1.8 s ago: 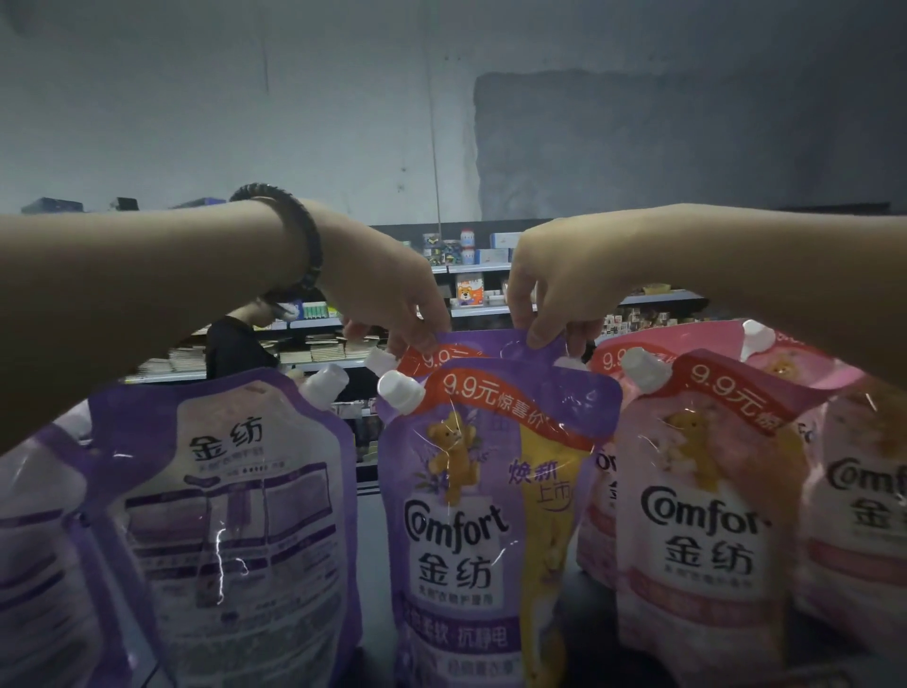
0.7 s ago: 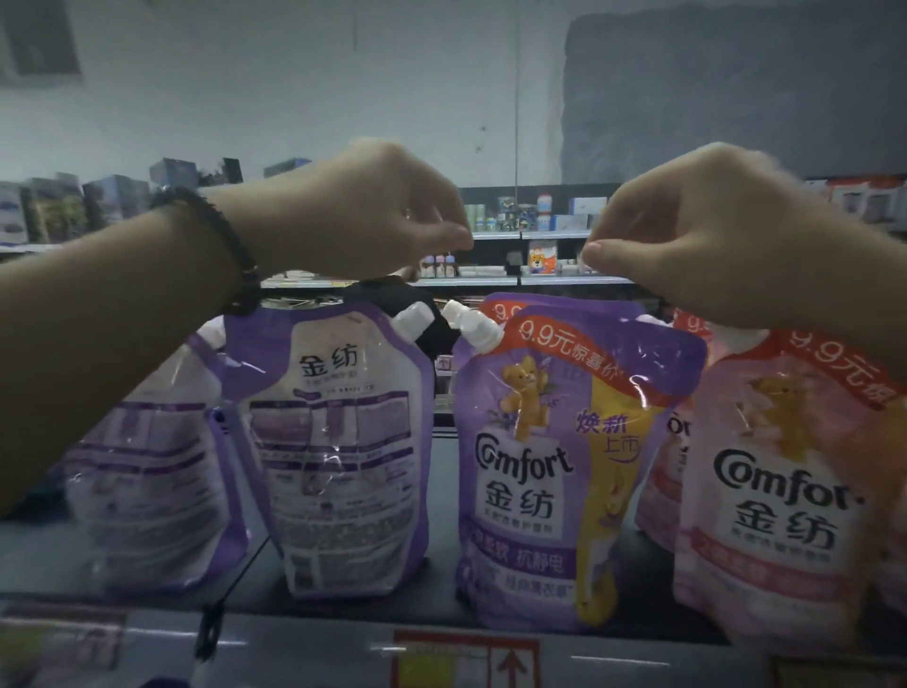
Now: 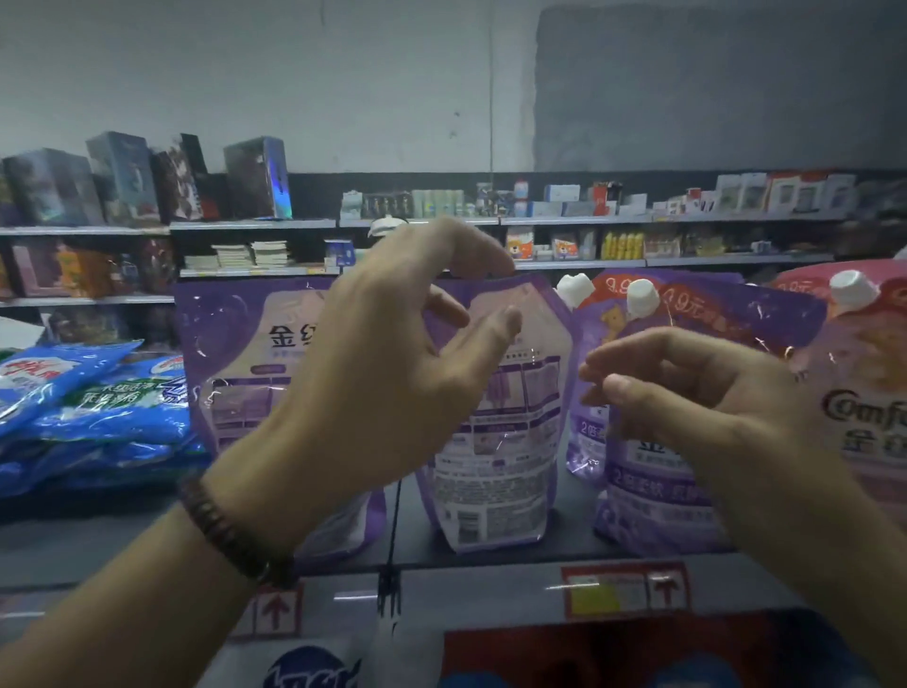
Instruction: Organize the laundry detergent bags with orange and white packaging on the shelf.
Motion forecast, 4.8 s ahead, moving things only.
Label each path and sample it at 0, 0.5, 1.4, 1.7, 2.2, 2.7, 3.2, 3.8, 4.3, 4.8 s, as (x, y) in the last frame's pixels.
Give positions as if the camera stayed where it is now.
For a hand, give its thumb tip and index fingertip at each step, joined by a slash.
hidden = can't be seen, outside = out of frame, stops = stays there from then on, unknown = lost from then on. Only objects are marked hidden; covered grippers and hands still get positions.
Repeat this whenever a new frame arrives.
purple Comfort fabric softener pouch: (496, 414) (496, 414) (477, 405) (477, 404) (487, 411) (484, 413) (505, 414) (516, 416) (517, 419) (527, 417)
left hand: (516, 315)/(511, 276) (433, 494)/(404, 413) (489, 499)/(442, 410) (522, 538)/(452, 411) (531, 525)/(493, 447) (413, 350)/(468, 382) (419, 371)/(466, 396) (466, 424)/(483, 427) (484, 448)/(461, 433) (468, 450)/(438, 424)
right hand: (610, 389)/(598, 374) (543, 473)/(550, 421) (478, 502)/(527, 397) (494, 470)/(494, 397) (519, 427)/(511, 387) (451, 493)/(503, 420) (514, 479)/(540, 418) (559, 463)/(596, 417) (550, 477)/(580, 427) (549, 460)/(573, 420)

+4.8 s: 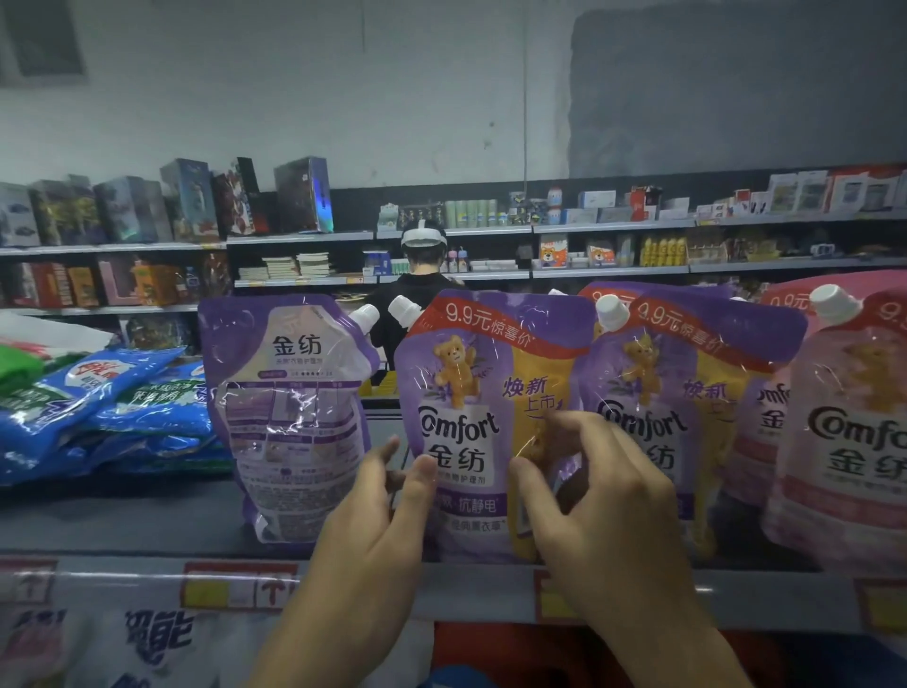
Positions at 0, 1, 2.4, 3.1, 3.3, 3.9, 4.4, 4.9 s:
purple Comfort fabric softener pouch: (289, 420) (289, 420) (279, 423) (271, 419) (278, 416) (319, 416) (335, 373) (384, 349)
left hand: (426, 450)/(417, 427) (186, 324)/(214, 331) (242, 438)/(259, 379) (256, 344)/(257, 334) (275, 329)/(265, 298) (298, 315)/(304, 316) (281, 277)/(283, 286) (339, 261)/(338, 267)
right hand: (513, 464)/(538, 427) (271, 418)/(307, 377) (210, 424)/(262, 404) (199, 340)/(263, 340) (237, 331)/(284, 342) (299, 313)/(321, 325) (331, 282)/(354, 274) (412, 263)/(428, 248)

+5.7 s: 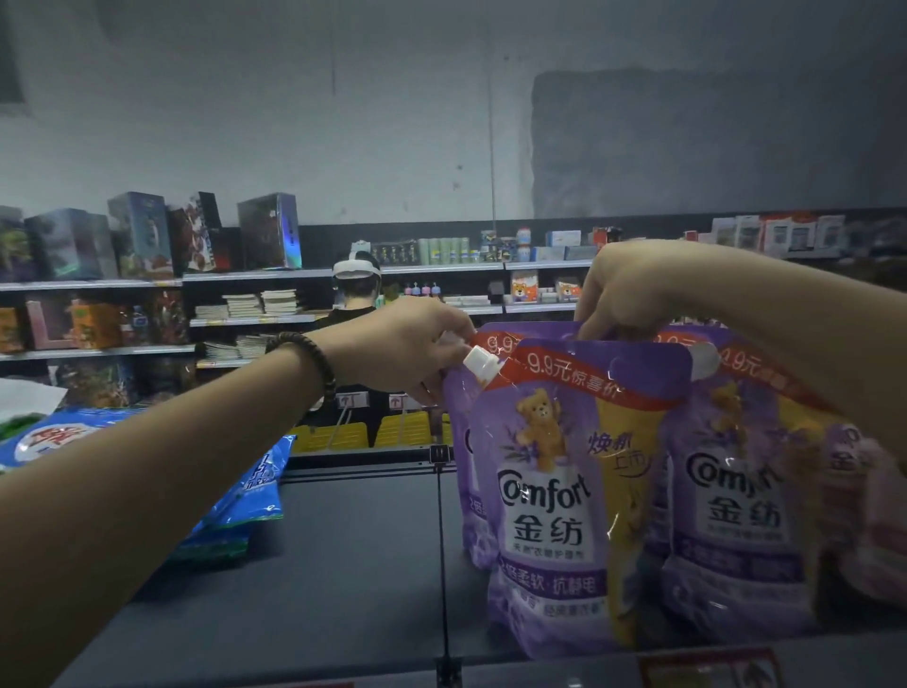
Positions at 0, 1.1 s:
purple Comfort fabric softener pouch: (473, 447) (538, 333)
left hand: (468, 341)/(477, 357) (482, 368)/(490, 352)

